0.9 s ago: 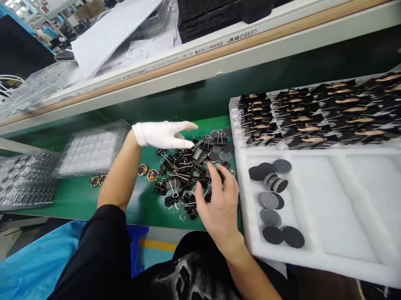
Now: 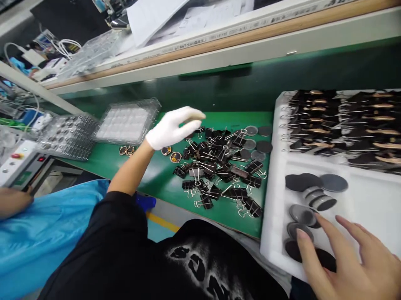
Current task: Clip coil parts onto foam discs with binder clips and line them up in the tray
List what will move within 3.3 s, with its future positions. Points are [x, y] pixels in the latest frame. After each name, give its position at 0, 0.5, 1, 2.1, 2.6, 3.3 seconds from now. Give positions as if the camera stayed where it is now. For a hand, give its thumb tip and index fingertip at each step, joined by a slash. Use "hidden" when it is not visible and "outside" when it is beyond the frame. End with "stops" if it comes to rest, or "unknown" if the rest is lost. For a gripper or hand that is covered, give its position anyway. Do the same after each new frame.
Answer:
gold and black ring-shaped coil part: [176, 157] [177, 155] hidden [257, 186] [263, 201] [340, 223]
black foam disc: [296, 251] [296, 251] [322, 239] [264, 187] [265, 203] [338, 216]
left hand: [200, 127]/[204, 123] [183, 162]/[180, 151] unknown

